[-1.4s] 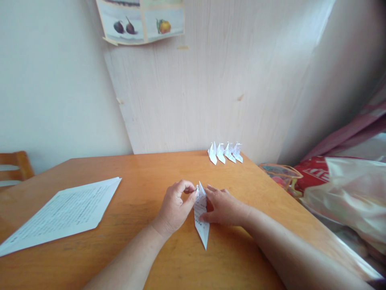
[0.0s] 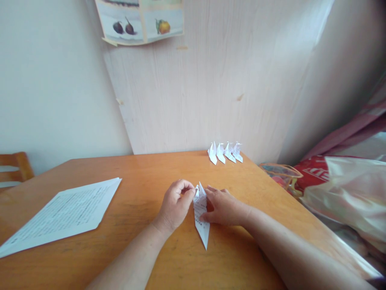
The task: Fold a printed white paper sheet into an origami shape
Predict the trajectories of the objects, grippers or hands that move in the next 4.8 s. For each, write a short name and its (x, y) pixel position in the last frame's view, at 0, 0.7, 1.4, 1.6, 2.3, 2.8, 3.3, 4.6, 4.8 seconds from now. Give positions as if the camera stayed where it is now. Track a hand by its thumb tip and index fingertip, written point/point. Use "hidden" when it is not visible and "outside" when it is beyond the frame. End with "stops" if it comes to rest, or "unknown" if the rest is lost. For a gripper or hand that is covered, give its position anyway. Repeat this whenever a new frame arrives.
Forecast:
printed white paper origami crane: (201, 214) (202, 214) (201, 215) (201, 214) (201, 214) (202, 215) (202, 211) (202, 205) (201, 206)
left hand: (193, 189)/(194, 194) (195, 186)/(196, 195) (195, 187)/(195, 195) (195, 187)/(194, 196) (186, 183)/(191, 191) (197, 194)/(197, 193) (196, 194)/(196, 192) stops
right hand: (202, 218)/(201, 201) (202, 218)/(200, 201) (202, 218)/(201, 202) (202, 219)/(201, 202) (202, 218)/(201, 202) (202, 218)/(200, 202) (204, 210)/(200, 201) (206, 194)/(204, 194) (204, 194)/(204, 194)

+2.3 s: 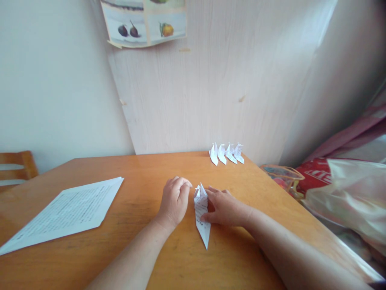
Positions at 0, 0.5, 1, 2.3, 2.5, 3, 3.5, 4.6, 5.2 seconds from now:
printed white paper origami crane: (202, 214) (202, 215) (203, 211) (203, 206) (202, 206) (202, 208) (202, 212) (200, 209) (201, 207)
left hand: (188, 183)/(192, 191) (198, 194)/(198, 194) (197, 194)/(197, 192) (196, 193)/(197, 194) (195, 193)/(196, 194) (194, 190)/(195, 188) (194, 190)/(195, 189) (198, 197)/(199, 200) (196, 198)/(195, 204)
right hand: (203, 218)/(202, 203) (203, 218)/(201, 202) (205, 210)/(201, 201) (207, 194)/(205, 194) (205, 194)/(205, 195) (204, 195)/(205, 197) (201, 199)/(203, 200) (204, 200)/(209, 204) (205, 201)/(213, 207)

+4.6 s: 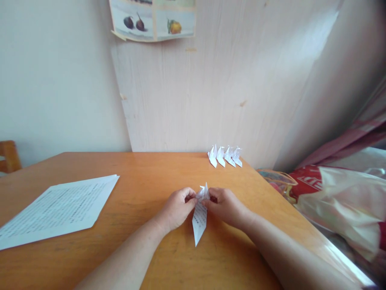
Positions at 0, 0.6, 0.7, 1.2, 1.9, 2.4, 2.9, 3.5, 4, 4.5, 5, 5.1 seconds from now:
right hand: (205, 202)/(210, 207) (206, 203)/(213, 209) (206, 203)/(212, 210) (203, 197)/(206, 200) (203, 199)/(205, 203) (203, 199)/(204, 203) (202, 199)/(204, 203) (202, 199)/(203, 203) (202, 199)/(203, 203) (202, 199)/(205, 204) (203, 197)/(202, 196) (203, 198)/(201, 197)

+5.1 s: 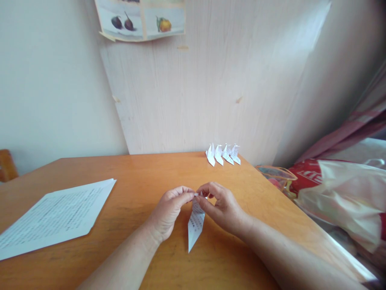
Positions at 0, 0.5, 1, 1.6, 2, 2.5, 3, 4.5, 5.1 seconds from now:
printed white paper origami crane: (196, 217) (196, 217) (196, 217) (196, 218) (196, 218) (196, 217) (196, 215) (199, 195) (196, 169)
left hand: (194, 195)/(196, 198) (194, 191)/(194, 200) (195, 192)/(195, 198) (195, 193)/(195, 196) (194, 193)/(193, 198) (193, 192)/(192, 199) (187, 193)/(190, 192) (180, 201)/(183, 199) (179, 201)/(184, 199)
right hand: (199, 199)/(198, 198) (199, 200)/(198, 199) (199, 199)/(198, 199) (199, 198)/(198, 199) (200, 200)/(199, 199) (199, 200)/(201, 201) (201, 203)/(202, 203) (197, 213)/(200, 215) (195, 180)/(196, 182)

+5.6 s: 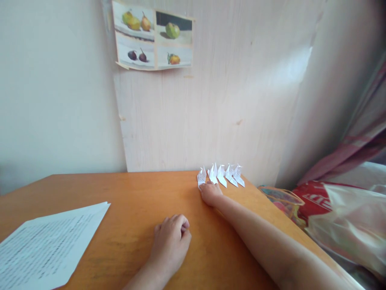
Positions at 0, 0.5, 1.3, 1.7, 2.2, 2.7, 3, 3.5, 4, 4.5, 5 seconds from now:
printed white paper origami crane: (202, 178) (202, 177) (185, 212) (182, 215) (183, 223) stops
left hand: (183, 233)/(187, 231) (184, 232)/(187, 231) (174, 214)/(174, 210) (176, 212)/(172, 205) (170, 209)/(169, 200) (175, 212)/(179, 203) (177, 214)/(181, 205) (179, 213)/(182, 206) (175, 213)/(176, 209) stops
right hand: (203, 189)/(202, 191) (202, 188)/(203, 189) (181, 246)/(188, 242) (181, 240)/(186, 243) (189, 207)/(190, 197) (186, 212)/(185, 207) (186, 211)/(186, 210) stops

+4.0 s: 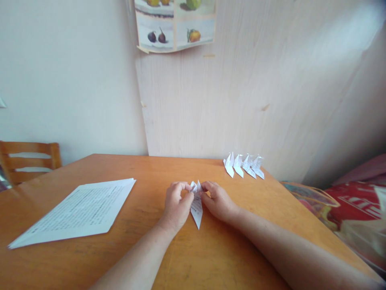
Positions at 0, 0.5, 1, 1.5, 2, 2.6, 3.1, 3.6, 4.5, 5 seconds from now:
printed white paper origami crane: (197, 205) (196, 204) (196, 205) (196, 204) (198, 197) (196, 206) (193, 210) (193, 212) (195, 219) (194, 219)
left hand: (189, 193)/(191, 190) (190, 191)/(193, 188) (189, 191)/(190, 188) (188, 192)/(189, 189) (188, 186)/(188, 183) (192, 188)/(193, 187) (193, 188)/(193, 191) (194, 188)/(194, 191) (197, 192)/(198, 195) (196, 192)/(197, 196)
right hand: (202, 193)/(202, 195) (202, 194)/(202, 196) (202, 194)/(200, 195) (203, 195)/(200, 195) (202, 195)/(202, 196) (199, 202)/(198, 203) (199, 205)/(198, 207) (203, 187)/(204, 188) (201, 193)/(201, 197) (201, 193)/(201, 197)

